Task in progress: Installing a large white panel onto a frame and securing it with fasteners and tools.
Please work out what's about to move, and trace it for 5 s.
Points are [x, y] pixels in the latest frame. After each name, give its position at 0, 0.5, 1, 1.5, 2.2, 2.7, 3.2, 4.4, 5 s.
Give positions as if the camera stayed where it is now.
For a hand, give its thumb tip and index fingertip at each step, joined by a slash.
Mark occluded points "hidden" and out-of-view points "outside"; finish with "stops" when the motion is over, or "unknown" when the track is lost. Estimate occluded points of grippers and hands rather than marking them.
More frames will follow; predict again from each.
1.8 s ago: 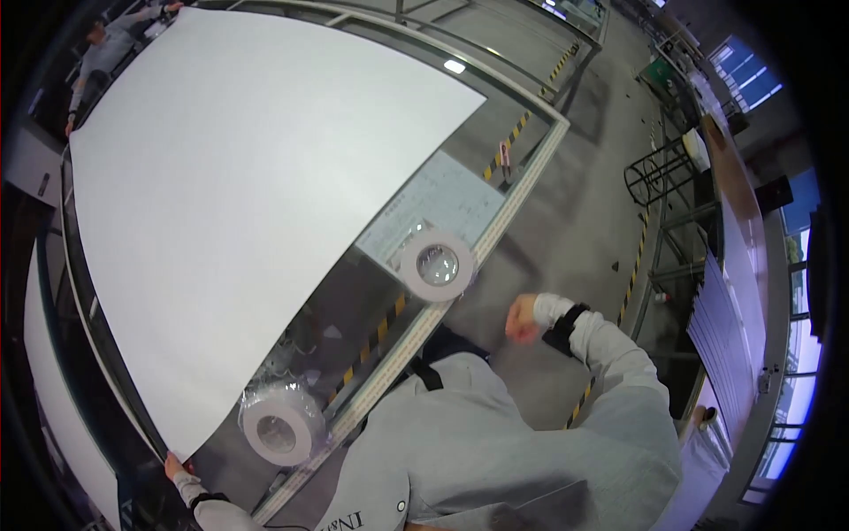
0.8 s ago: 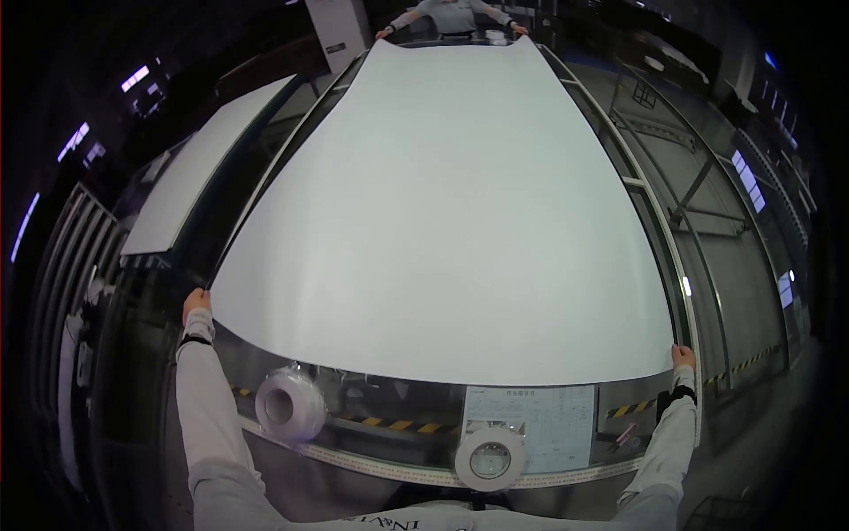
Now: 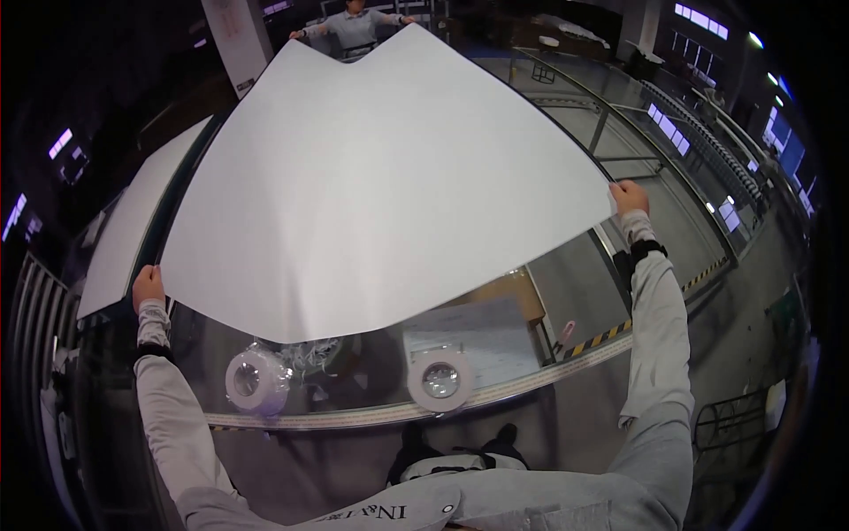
large white fabric panel: [365, 179] [481, 139] [558, 141] [597, 147] [668, 153] [692, 165] [706, 168] [688, 159] [699, 182]
left hand: [153, 265]/[151, 275] [174, 191]/[168, 202] [205, 146]/[197, 168] [292, 135]/[275, 147] [534, 114]/[517, 124] [614, 168]/[604, 174] [629, 254]/[620, 262] [641, 316]/[638, 320] [650, 278]/[646, 286]
right hand: [611, 184]/[618, 190] [668, 145]/[667, 145] [701, 134]/[702, 134] [716, 141]/[713, 139] [740, 153]/[739, 154] [742, 166]/[742, 168] [741, 196]/[741, 200] stops

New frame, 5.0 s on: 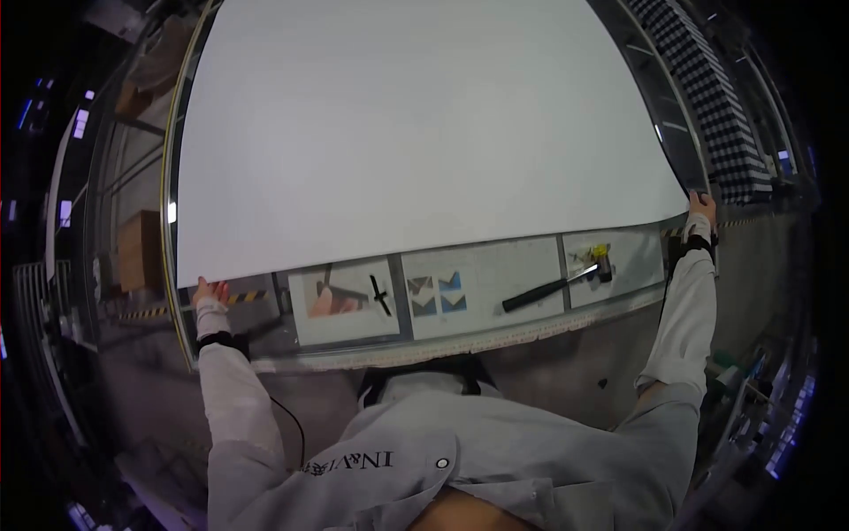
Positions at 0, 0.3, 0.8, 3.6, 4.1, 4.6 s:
large white fabric panel: [411, 100] [381, 20] stops
small black plastic fastener: [379, 295] [379, 295] [393, 319] hidden hidden hidden
bunch of black plastic fasteners: hidden hidden hidden hidden [642, 509] [516, 357]
left hand: [197, 276]/[206, 279] [353, 303]/[349, 286] [373, 278]/[381, 276] outside outside [348, 518]/[358, 518]
right hand: [691, 192]/[699, 196] [588, 263]/[594, 249] [497, 439]/[503, 438] outside [640, 513]/[646, 506] [511, 368]/[520, 349]

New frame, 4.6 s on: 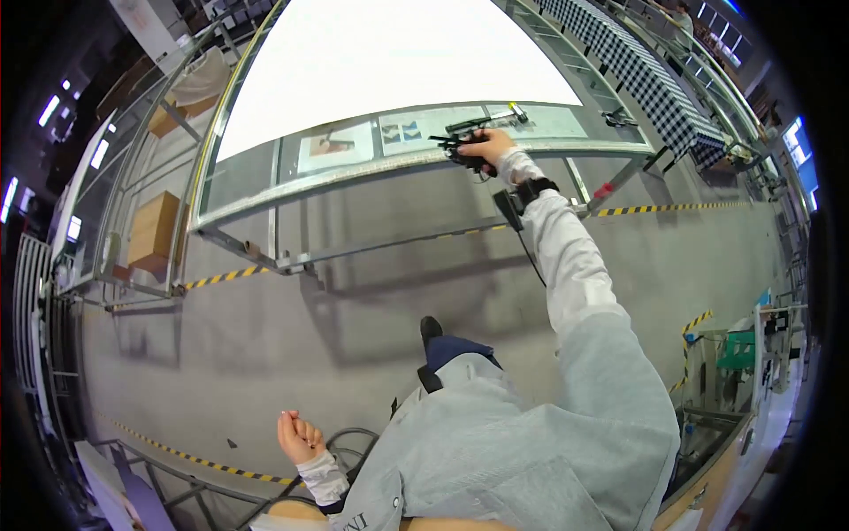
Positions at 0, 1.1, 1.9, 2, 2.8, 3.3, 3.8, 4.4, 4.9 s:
small black plastic fastener: hidden hidden hidden [516, 344] [443, 358] [281, 338] [298, 244] [334, 173] [371, 156]
bunch of black plastic fasteners: [464, 149] [377, 117] stops
small black plastic fastener: hidden [567, 377] [567, 377] [567, 377] [513, 310] [369, 173] [358, 150] [369, 147] hidden
left hand: [279, 417]/[292, 418] [423, 192]/[421, 200] [525, 344]/[530, 339] [521, 353]/[526, 350] [445, 367]/[445, 357] [283, 349]/[279, 343] [293, 247]/[291, 245] [333, 175]/[331, 165] [370, 157]/[375, 156]
right hand: [460, 152]/[468, 146] [503, 192]/[506, 188] [543, 384]/[548, 383] [544, 387]/[549, 386] [501, 324]/[503, 318] [377, 186]/[380, 179] [369, 157]/[367, 154] [377, 152]/[381, 149] [482, 144]/[487, 134]

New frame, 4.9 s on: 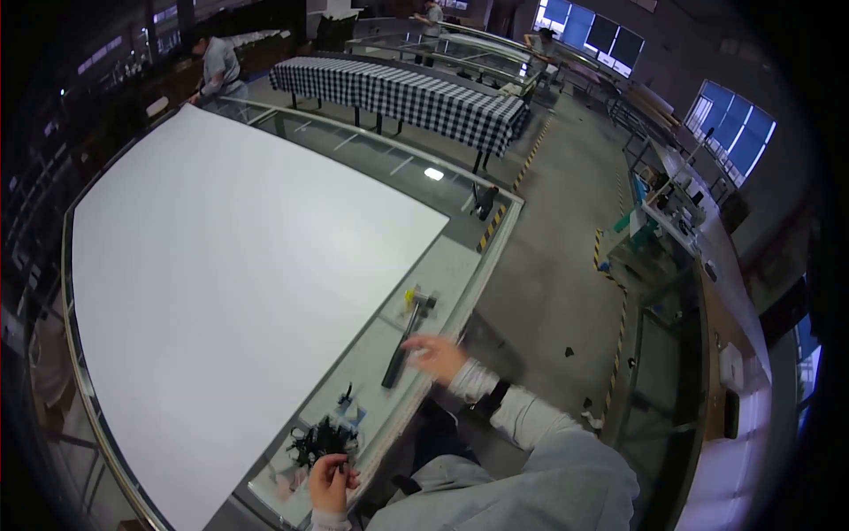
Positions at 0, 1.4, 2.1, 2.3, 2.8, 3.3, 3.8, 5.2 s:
small black plastic fastener: [340, 467] outside outside outside outside outside outside [174, 524]
black plier stapler with orange tip: [483, 200] [387, 279] [237, 490] [234, 490] outside stops
left hand: [341, 469]/[342, 463] outside outside outside outside outside outside [171, 530]/[174, 528]
right hand: [416, 362]/[410, 345] [406, 294]/[401, 278] [260, 485]/[249, 465] [260, 483]/[247, 466] outside outside outside outside/[175, 523]

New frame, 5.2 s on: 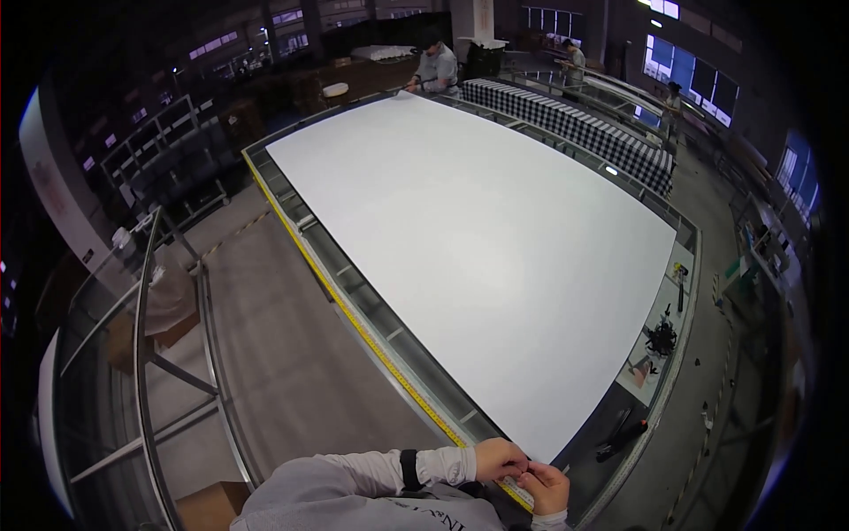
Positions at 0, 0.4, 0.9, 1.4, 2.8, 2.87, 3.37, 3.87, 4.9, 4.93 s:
small black plastic fastener: [527, 465] [518, 466] [516, 471] hidden [545, 470] [545, 470] [540, 464] [531, 466] stops
left hand: [516, 475]/[516, 473] [510, 470]/[509, 466] [502, 476]/[507, 470] [498, 480]/[499, 479] [530, 455]/[530, 459] [530, 456]/[530, 459] [531, 455]/[531, 458] [523, 448]/[524, 457] [524, 462]/[525, 462] [524, 462]/[525, 462]
right hand: [525, 477]/[529, 462] [516, 475]/[523, 467] [517, 476]/[523, 468] [511, 486]/[510, 486] [556, 483]/[552, 477] [557, 483]/[553, 477] [550, 472]/[546, 470] [544, 472]/[539, 472] stops

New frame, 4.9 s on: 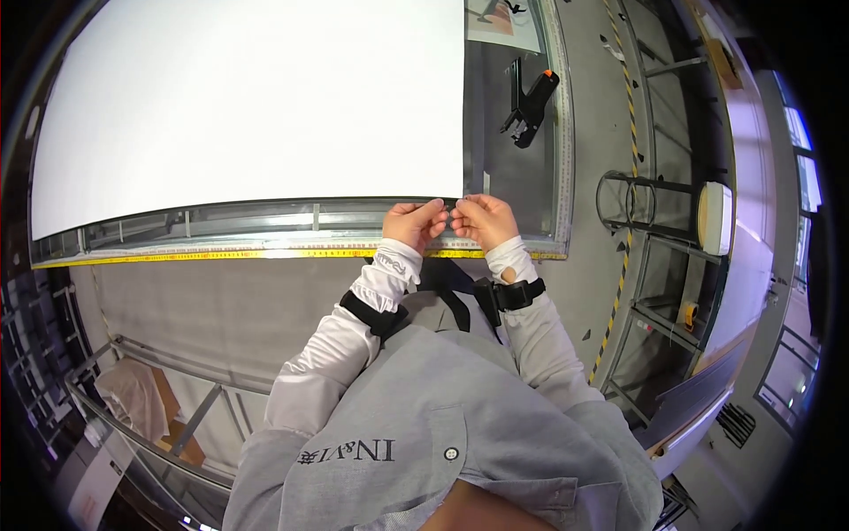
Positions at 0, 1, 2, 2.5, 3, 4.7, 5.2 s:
black plier stapler with orange tip: [529, 104] [529, 104] [535, 221] [461, 274] [466, 289] [467, 250] [468, 249]
left hand: [436, 204]/[438, 203] [428, 203]/[429, 211] [445, 217]/[445, 221] [454, 206]/[450, 209] [449, 207]/[448, 207] [454, 210]/[455, 207] [455, 210]/[456, 207]
right hand: [462, 203]/[459, 203] [518, 163]/[522, 139] [537, 233]/[514, 216] [447, 305]/[455, 276] [456, 317]/[456, 282] [449, 278]/[460, 257] [450, 276]/[460, 257]

